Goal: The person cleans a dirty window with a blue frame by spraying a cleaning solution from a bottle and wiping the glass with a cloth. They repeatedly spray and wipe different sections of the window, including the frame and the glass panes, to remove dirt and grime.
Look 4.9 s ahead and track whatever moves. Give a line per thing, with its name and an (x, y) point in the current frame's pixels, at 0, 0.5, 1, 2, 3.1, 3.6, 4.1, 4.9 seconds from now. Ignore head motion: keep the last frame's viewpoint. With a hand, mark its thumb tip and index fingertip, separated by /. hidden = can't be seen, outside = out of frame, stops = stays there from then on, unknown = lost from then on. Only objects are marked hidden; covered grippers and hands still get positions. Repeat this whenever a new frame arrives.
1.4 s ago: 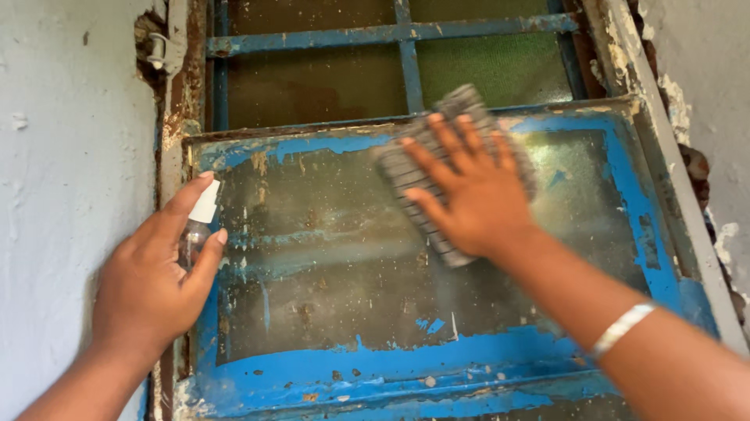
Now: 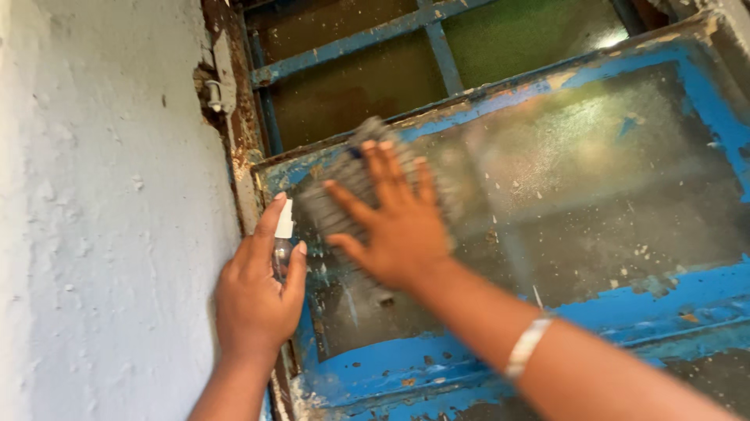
gray checkered cloth: (377, 199) (691, 107) (519, 153) (688, 98) (348, 194) (510, 122) (620, 81) (358, 181)
small clear spray bottle with white nozzle: (281, 246) (285, 235) (288, 247) (287, 242) (310, 229) (296, 241) (306, 239) (283, 250)
left hand: (299, 248)/(280, 195) (305, 238)/(282, 186) (304, 251)/(283, 197) (304, 244)/(282, 193) (322, 234)/(302, 183) (314, 243)/(293, 197) (317, 245)/(296, 196) (296, 252)/(276, 204)
right hand: (332, 237)/(330, 177) (616, 116)/(643, 48) (449, 154)/(475, 96) (616, 115)/(659, 38) (323, 230)/(310, 180) (482, 139)/(485, 76) (559, 83)/(612, 32) (325, 214)/(316, 164)

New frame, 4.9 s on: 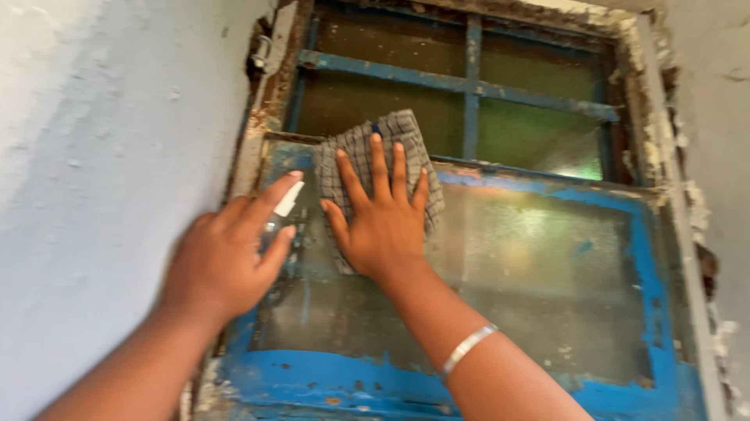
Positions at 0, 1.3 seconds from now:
gray checkered cloth: (377, 187) (325, 234)
small clear spray bottle with white nozzle: (277, 221) (276, 251)
left hand: (288, 230)/(294, 170) (284, 262)/(291, 201)
right hand: (328, 204)/(344, 150) (292, 254)/(302, 204)

